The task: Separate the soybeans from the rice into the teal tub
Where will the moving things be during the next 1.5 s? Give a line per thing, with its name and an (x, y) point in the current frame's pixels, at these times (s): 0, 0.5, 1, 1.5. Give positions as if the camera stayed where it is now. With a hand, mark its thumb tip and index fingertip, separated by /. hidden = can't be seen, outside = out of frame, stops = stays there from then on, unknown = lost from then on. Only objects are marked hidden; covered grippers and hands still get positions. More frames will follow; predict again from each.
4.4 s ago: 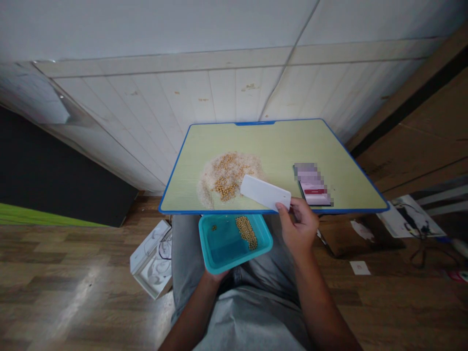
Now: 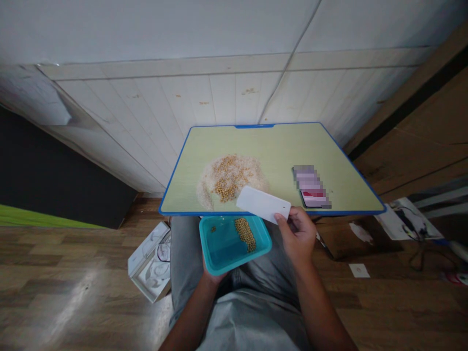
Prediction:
white plastic scraper card: (263, 205) (269, 194) (258, 190) (260, 173)
right hand: (277, 213)/(280, 219) (278, 205)/(281, 210) (269, 199)/(270, 202) (269, 177)/(276, 180)

